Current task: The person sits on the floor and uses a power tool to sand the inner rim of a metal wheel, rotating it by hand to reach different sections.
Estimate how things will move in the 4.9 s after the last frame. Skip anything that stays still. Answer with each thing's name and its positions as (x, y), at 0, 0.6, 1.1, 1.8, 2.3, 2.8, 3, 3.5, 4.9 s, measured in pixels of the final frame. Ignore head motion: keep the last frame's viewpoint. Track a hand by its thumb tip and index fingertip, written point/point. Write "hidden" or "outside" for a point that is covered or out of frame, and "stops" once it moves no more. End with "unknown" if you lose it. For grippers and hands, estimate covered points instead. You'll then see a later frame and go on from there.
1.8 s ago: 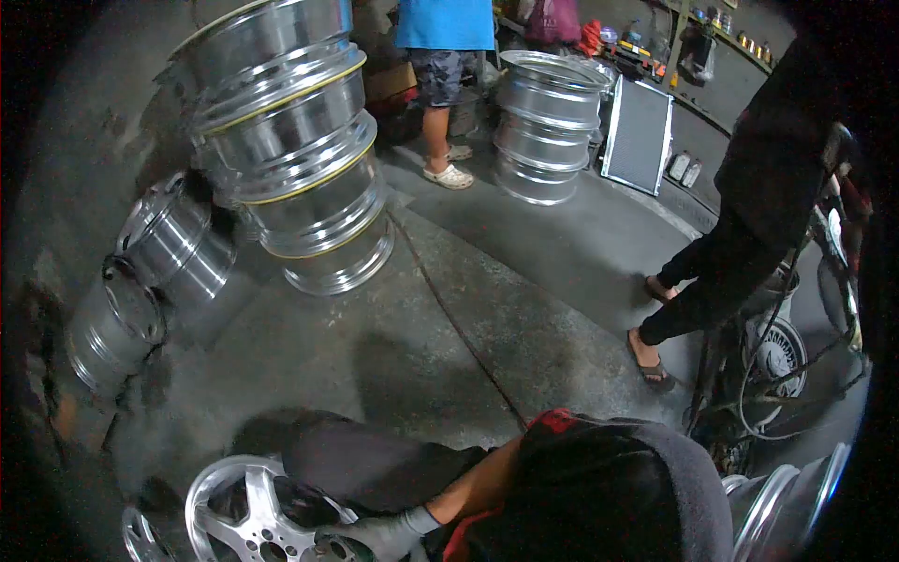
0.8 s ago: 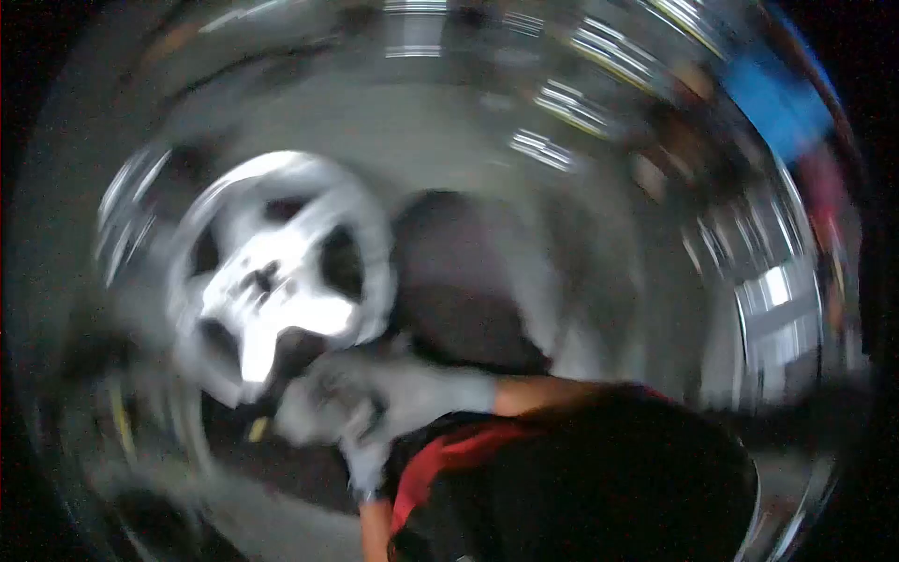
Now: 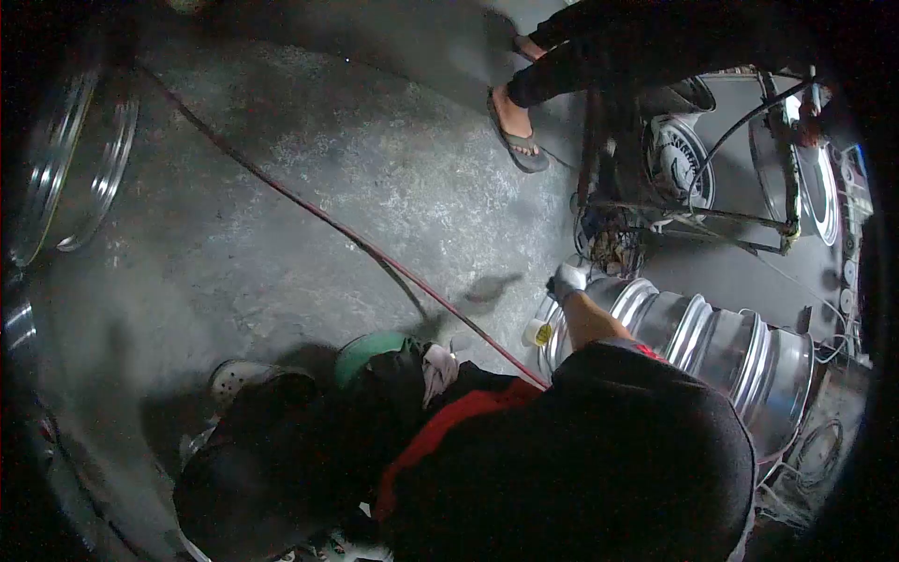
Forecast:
green and silver power grinder: (343, 542) (346, 540) (357, 530) (300, 537) (267, 527) (238, 508) (235, 522) (208, 500) (261, 544)
left hand: (331, 491)/(318, 487) (371, 501)/(359, 498) (357, 508)/(344, 511) (351, 527)/(309, 529) (364, 548)/(367, 544) (347, 528)/(352, 521) (348, 530)/(355, 523) (348, 524)/(353, 518) (332, 536)/(317, 547)
right hand: (547, 261)/(547, 266) (510, 245)/(510, 251) outside/(195, 552) (340, 554)/(300, 543) (257, 541)/(242, 520) (239, 522)/(223, 500) (243, 531)/(220, 513) (227, 509)/(197, 488) (274, 549)/(247, 540)

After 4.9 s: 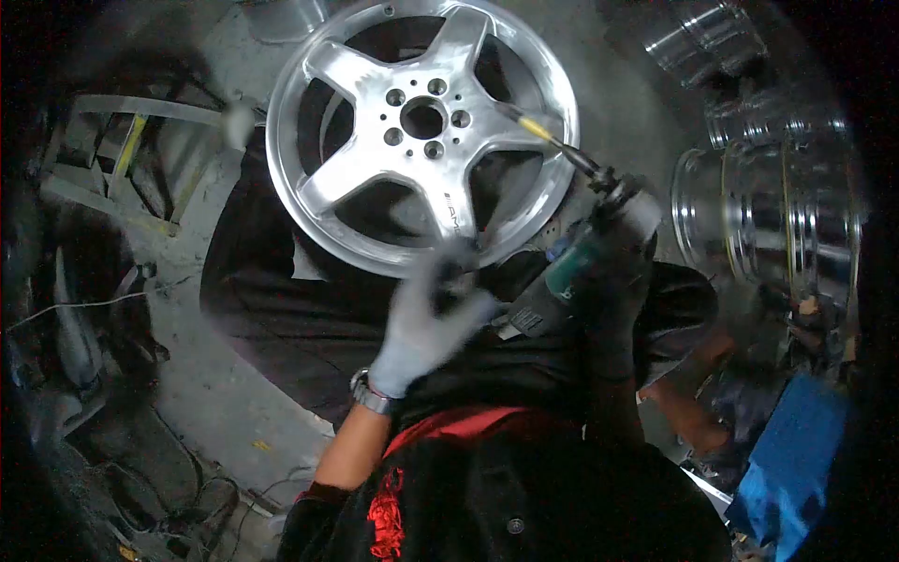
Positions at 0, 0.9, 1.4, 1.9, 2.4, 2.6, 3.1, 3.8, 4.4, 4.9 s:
green and silver power grinder: (590, 253) (626, 291) (495, 307) (500, 332) (499, 335) (486, 336) (483, 335) (481, 327) (476, 312) (467, 313)
left hand: (473, 296)/(453, 243) (529, 369)/(527, 306) (415, 313)/(465, 298) (479, 314)/(498, 308) (477, 351)/(485, 319) (472, 351)/(478, 321) (470, 357)/(473, 321) (457, 309)/(474, 304) (451, 280)/(480, 283) (439, 281)/(466, 279)
right hand: (578, 263)/(593, 231) (562, 319)/(582, 270) (500, 341)/(505, 261) (507, 348)/(502, 288) (501, 338)/(505, 286) (493, 343)/(493, 289) (490, 334)/(491, 286) (485, 341)/(485, 284) (486, 326)/(483, 273) (479, 331)/(472, 273)

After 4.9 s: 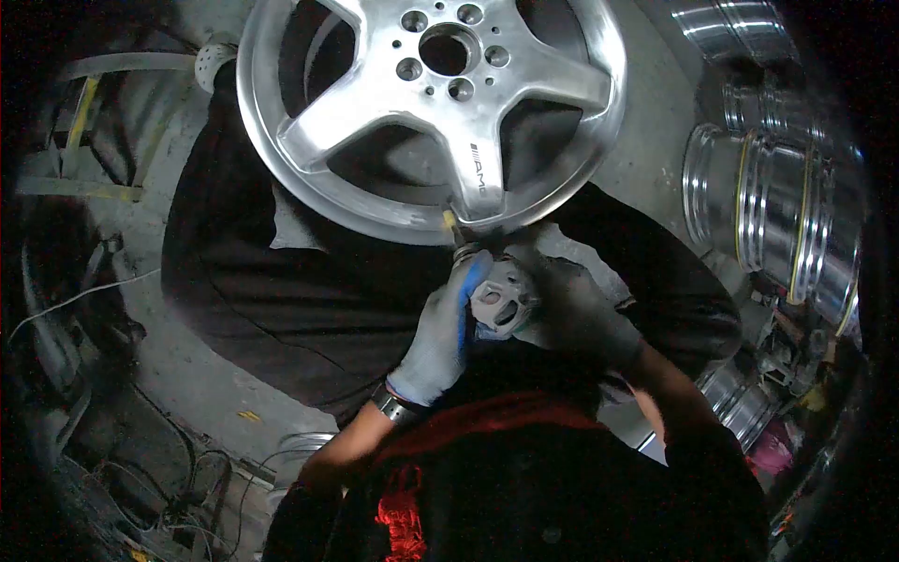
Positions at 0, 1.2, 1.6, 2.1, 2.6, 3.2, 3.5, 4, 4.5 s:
green and silver power grinder: (500, 296) (507, 300) (502, 300) (504, 295) (510, 297) (505, 304) (514, 306) (519, 307) (527, 313)
left hand: (472, 260)/(498, 253) (476, 275)/(495, 265) (469, 266)/(495, 260) (467, 260)/(489, 252) (471, 262)/(494, 255) (494, 313)/(489, 272) (501, 326)/(498, 276) (506, 319)/(506, 282) (509, 322)/(514, 283)
right hand: (509, 314)/(508, 249) (533, 305)/(521, 249) (517, 306)/(513, 249) (516, 311)/(520, 251) (520, 310)/(523, 248) (516, 319)/(518, 256) (521, 322)/(526, 261) (527, 327)/(530, 261) (541, 327)/(538, 263)

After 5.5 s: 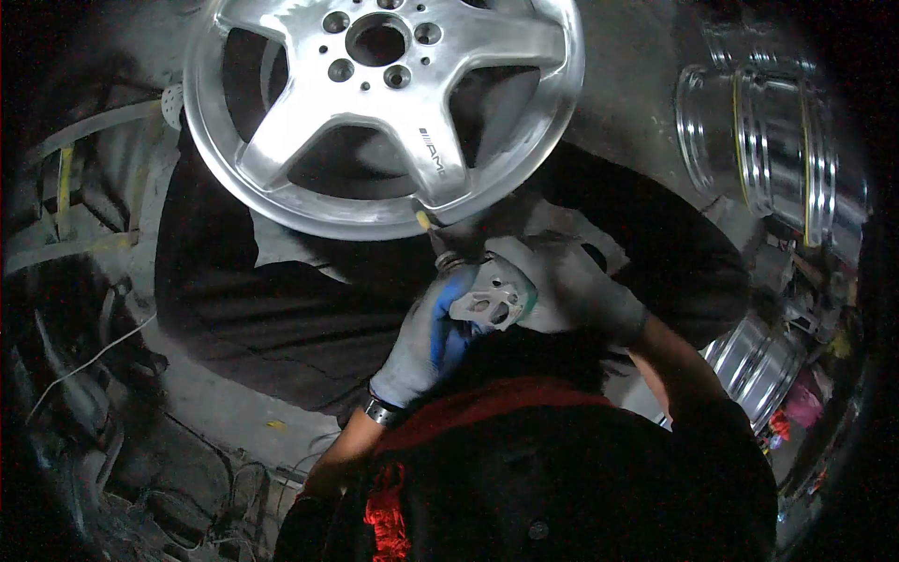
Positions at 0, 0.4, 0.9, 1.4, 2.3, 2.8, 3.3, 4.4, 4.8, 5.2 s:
green and silver power grinder: (492, 295) (482, 297) (495, 295) (488, 298) (489, 301) (481, 299) (478, 296) (483, 284) (476, 284) (465, 284)
left hand: (476, 301)/(474, 267) (458, 293)/(468, 271) (465, 290)/(476, 271) (456, 289)/(475, 270) (451, 285)/(472, 273) (450, 290)/(463, 271) (442, 280)/(462, 263) (442, 270)/(464, 248) (435, 258)/(463, 241) (421, 257)/(448, 237)
right hand: (507, 305)/(496, 244) (496, 308)/(484, 245) (510, 307)/(499, 242) (502, 311)/(492, 245) (502, 307)/(492, 247) (496, 308)/(485, 246) (495, 303)/(486, 243) (497, 299)/(488, 234) (493, 301)/(486, 235) (481, 299)/(474, 233)

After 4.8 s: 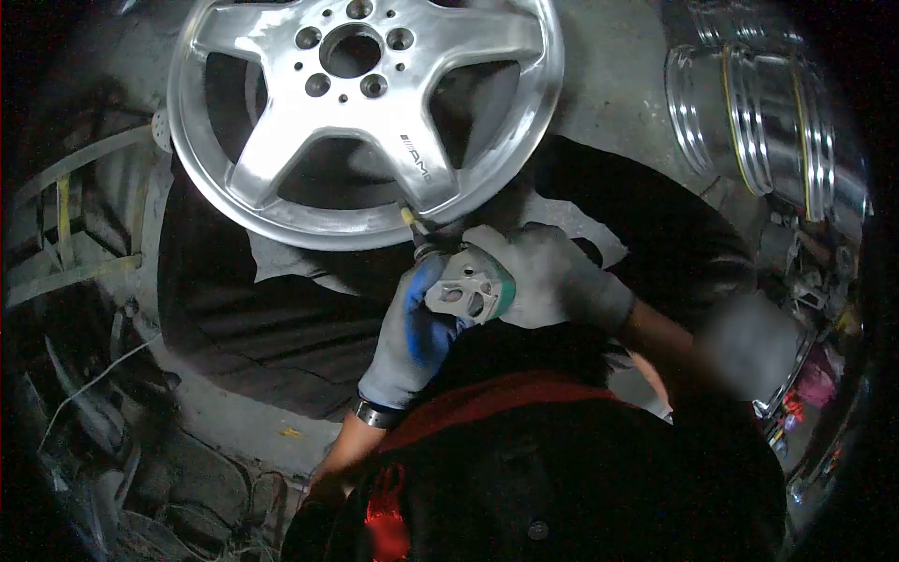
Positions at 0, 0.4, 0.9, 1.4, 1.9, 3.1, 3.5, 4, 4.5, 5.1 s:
green and silver power grinder: (468, 287) (456, 287) (457, 282) (451, 284) (444, 283) (460, 285) (474, 291) (475, 293) (461, 289) (453, 281)
left hand: (423, 264)/(452, 244) (409, 263)/(436, 242) (405, 256)/(440, 238) (400, 258)/(429, 241) (395, 263)/(425, 245) (423, 269)/(445, 255) (430, 279)/(463, 269) (439, 281)/(469, 275) (441, 282)/(463, 263) (408, 252)/(449, 246)
right hand: (487, 302)/(474, 237) (474, 301)/(462, 236) (479, 295)/(466, 232) (470, 286)/(461, 235) (466, 283)/(455, 232) (484, 266)/(467, 235) (496, 279)/(474, 237) (496, 292)/(477, 239) (483, 278)/(467, 236) (473, 274)/(464, 228)

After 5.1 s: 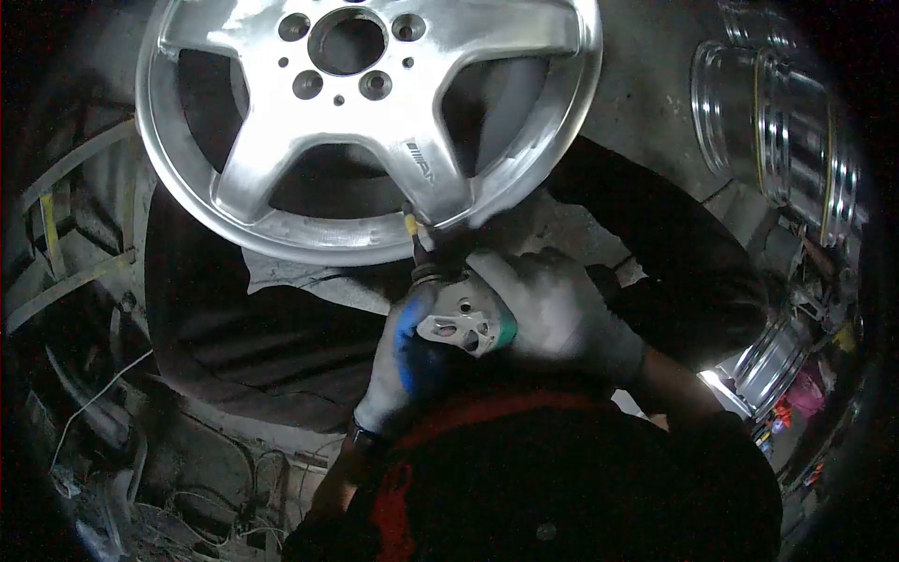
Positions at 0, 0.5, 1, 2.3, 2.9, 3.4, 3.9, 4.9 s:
green and silver power grinder: (464, 315) (447, 318) (459, 321) (499, 318) (495, 319) (501, 315) (492, 305) (447, 318)
left hand: (416, 285)/(459, 272) (419, 294)/(444, 273) (458, 315)/(466, 284) (482, 323)/(490, 293) (480, 337)/(481, 300) (483, 336)/(480, 292) (474, 330)/(465, 283) (439, 324)/(416, 279)
right hand: (485, 308)/(477, 257) (474, 322)/(464, 258) (483, 313)/(470, 258) (505, 312)/(500, 265) (503, 313)/(497, 268) (511, 309)/(505, 264) (505, 316)/(493, 256) (463, 317)/(454, 264)

